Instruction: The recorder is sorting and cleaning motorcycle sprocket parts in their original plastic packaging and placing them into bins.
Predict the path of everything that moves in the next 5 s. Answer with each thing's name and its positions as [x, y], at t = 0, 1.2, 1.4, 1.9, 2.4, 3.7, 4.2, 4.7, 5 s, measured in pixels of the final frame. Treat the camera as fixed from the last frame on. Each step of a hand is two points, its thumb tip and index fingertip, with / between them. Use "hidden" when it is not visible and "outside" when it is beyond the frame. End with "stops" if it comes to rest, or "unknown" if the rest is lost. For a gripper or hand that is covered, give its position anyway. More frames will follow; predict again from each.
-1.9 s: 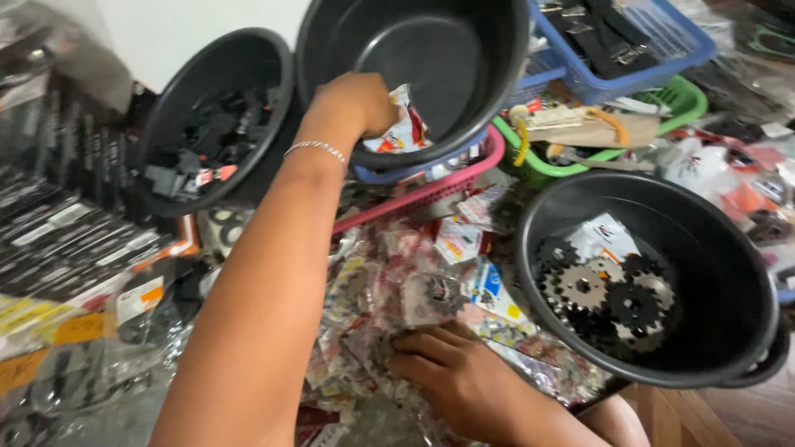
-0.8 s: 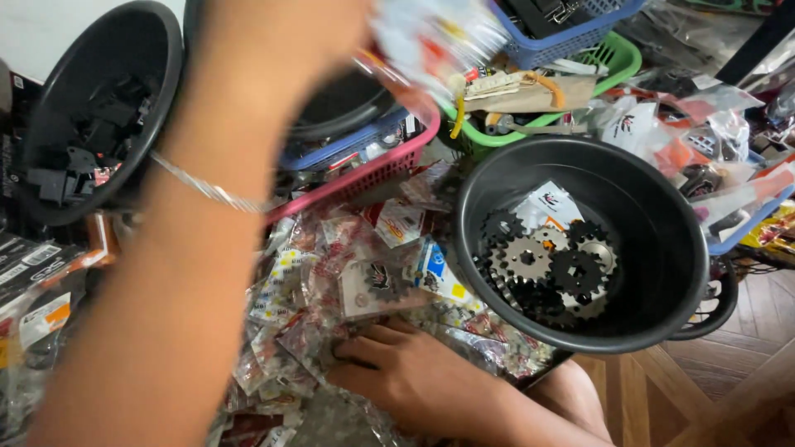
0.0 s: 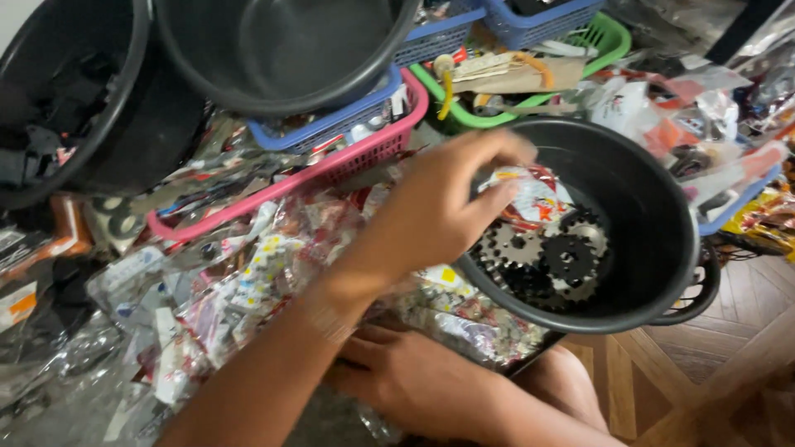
grey-beige cleaning rag: hidden [336, 332] [353, 398] [374, 320] [245, 386] [253, 394] [299, 385] [292, 418] [292, 418]
white and orange sprocket packet: hidden [317, 291] [332, 365] [274, 382] [260, 359] [224, 406] [194, 378] [397, 258] [331, 278]
left hand: [510, 190]/[515, 157] outside outside/[302, 405] [244, 428]/[276, 367] [266, 433]/[267, 360] [249, 444]/[254, 361] [207, 439]/[219, 367] [226, 431]/[257, 397] outside/[269, 429]
right hand: [363, 400]/[327, 372] [328, 320]/[330, 310] [356, 364]/[344, 356] [403, 284]/[400, 276] [269, 428]/[242, 410] [278, 403]/[237, 376] [310, 417]/[286, 354] [438, 319]/[426, 302] [344, 347]/[342, 323]

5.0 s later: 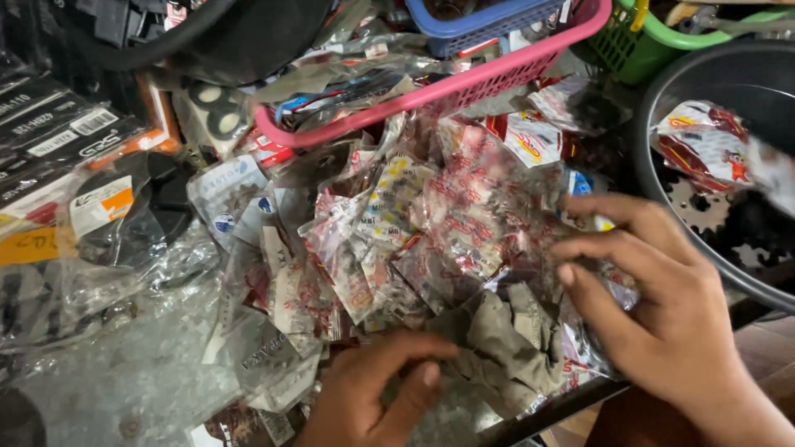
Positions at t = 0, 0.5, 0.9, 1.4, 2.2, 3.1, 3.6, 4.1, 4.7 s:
grey-beige cleaning rag: [507, 344] [507, 344] [507, 344] [507, 344] [510, 325] [481, 310] [431, 374] [497, 240] [521, 262]
white and blue MBI sprocket packet: [581, 196] [581, 196] [581, 196] [572, 219] [402, 356] [424, 346] [424, 323] [427, 332] [485, 351]
clear sprocket bag with red print: hidden hidden hidden [535, 193] [367, 307] [375, 314] [363, 320] [366, 325] [385, 344]
left hand: [433, 370]/[445, 351] [457, 391]/[474, 381] [468, 415]/[482, 396] [464, 414]/[485, 381] [384, 368]/[405, 291] [386, 334]/[404, 296] [379, 342]/[403, 292] [379, 329]/[406, 295] [392, 340]/[418, 296]
right hand: [568, 276]/[563, 250] [572, 270]/[560, 222] [556, 278]/[549, 215] [585, 236]/[602, 190] [486, 411]/[476, 413] [504, 316]/[501, 272] [449, 379]/[424, 363] [524, 272]/[510, 234] [522, 342]/[519, 338]

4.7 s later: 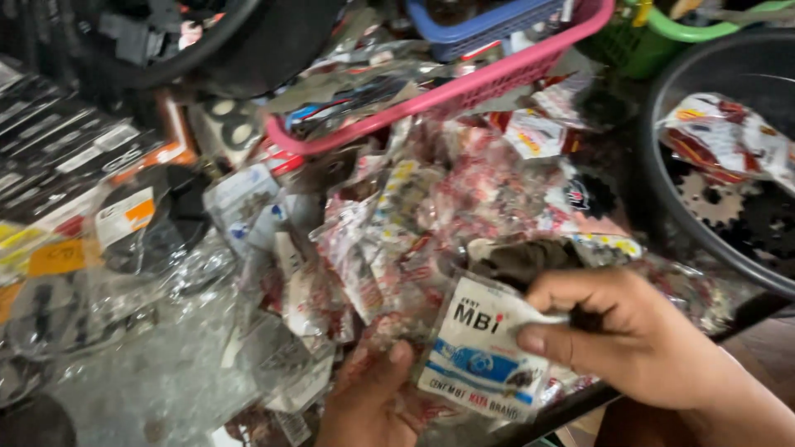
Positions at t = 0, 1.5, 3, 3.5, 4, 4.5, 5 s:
grey-beige cleaning rag: [524, 261] [518, 296] [432, 339] [482, 278] [552, 239] stops
white and blue MBI sprocket packet: [487, 350] [714, 198] stops
clear sprocket bag with red print: [391, 348] [459, 357] [444, 313] [453, 370] [453, 349] [690, 127] [690, 127]
red and white GRS sprocket packet: [616, 312] [616, 312] [616, 312] [616, 312] [616, 312] [616, 312] [597, 298]
left hand: [397, 343]/[423, 299] [380, 342]/[426, 303] [349, 344]/[411, 301] [384, 369]/[408, 338] [434, 377]/[444, 328] [461, 405]/[477, 375] [466, 397]/[484, 387]
right hand: [528, 341]/[526, 337] [520, 292]/[507, 272] [433, 404]/[399, 369] [495, 299]/[478, 247] [509, 353]/[489, 331] [624, 252]/[608, 228] [593, 371]/[598, 289]

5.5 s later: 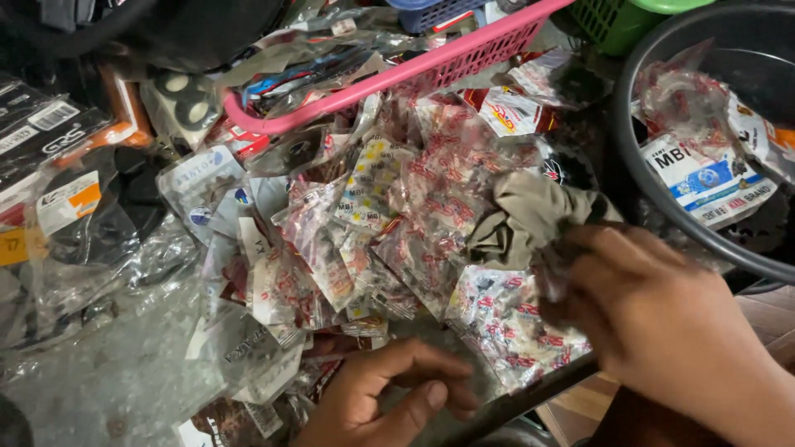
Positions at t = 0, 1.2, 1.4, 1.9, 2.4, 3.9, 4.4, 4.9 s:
grey-beige cleaning rag: [532, 217] [460, 228] [435, 241] [455, 236] [606, 247] [441, 343] [514, 260] [535, 199]
red and white GRS sprocket packet: [559, 267] [453, 322] [439, 324] [412, 314] [430, 310] [469, 344] [457, 346] [458, 341]
left hand: [441, 388]/[462, 378] [431, 370]/[442, 328] [413, 357]/[432, 313] [412, 358]/[405, 292] [426, 366]/[423, 307] [456, 404]/[468, 377] [433, 389]/[447, 339] [428, 381]/[433, 321]
right hand: [575, 305]/[577, 275] [531, 252]/[520, 188] [491, 287]/[454, 228] [489, 312]/[482, 245] [588, 248]/[601, 213] [457, 402]/[432, 323] [505, 282]/[507, 219] [499, 346]/[478, 297]

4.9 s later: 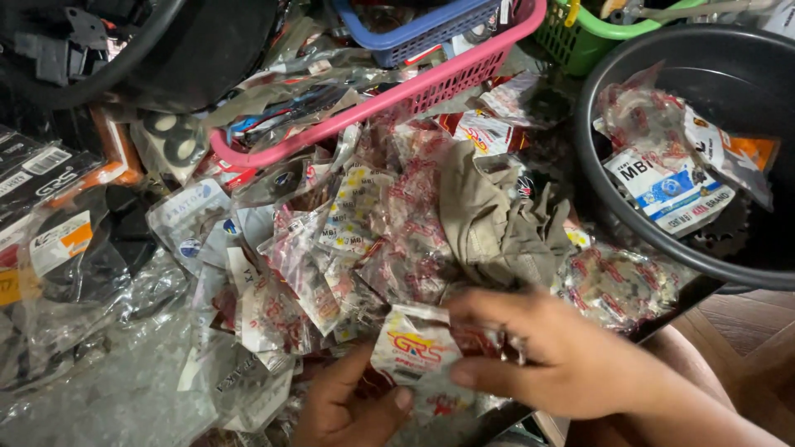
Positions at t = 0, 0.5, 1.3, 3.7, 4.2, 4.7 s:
grey-beige cleaning rag: [499, 223] [499, 223] [499, 223] [399, 399] [439, 326] [502, 356]
red and white GRS sprocket packet: [429, 358] [669, 114] [690, 123] stops
clear sprocket bag with red print: [490, 361] [490, 361] [490, 361] hidden hidden [464, 421]
left hand: [405, 399]/[408, 339] [378, 369]/[383, 322] [398, 383]/[414, 372] unknown
right hand: [463, 359]/[442, 314] [591, 267]/[547, 239] [471, 386]/[453, 312] [447, 429]/[387, 368] [458, 374]/[433, 315] [485, 412]/[482, 368]

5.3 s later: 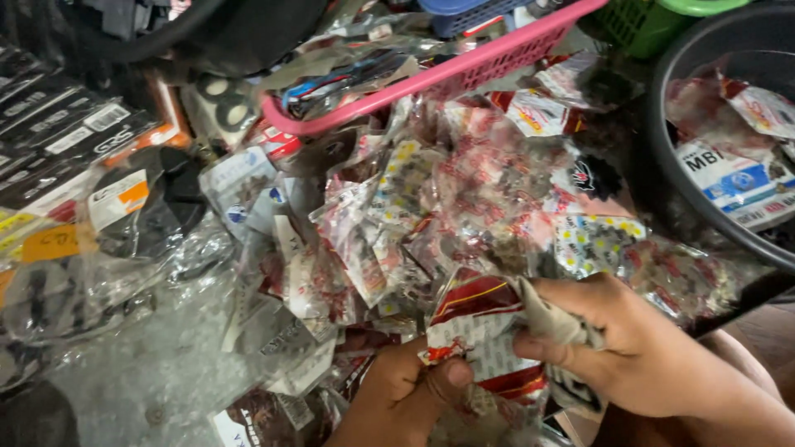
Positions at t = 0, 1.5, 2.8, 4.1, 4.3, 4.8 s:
grey-beige cleaning rag: [562, 341] [520, 257] [579, 284] [510, 326] [503, 318] [516, 231]
red and white GRS sprocket packet: [484, 335] [721, 129] [704, 116] stops
clear sprocket bag with red print: [497, 410] [476, 364] [471, 335] [486, 383] [491, 383] [500, 348]
left hand: [462, 361]/[488, 337] [451, 343]/[466, 322] [414, 328]/[453, 289] [487, 416]/[512, 361] [484, 411]/[513, 357] [480, 382]/[499, 322]
right hand: [525, 354]/[515, 330] [686, 214]/[670, 181] [575, 286]/[603, 257] [517, 335]/[512, 299] [527, 325]/[516, 287] [575, 267]/[560, 220]

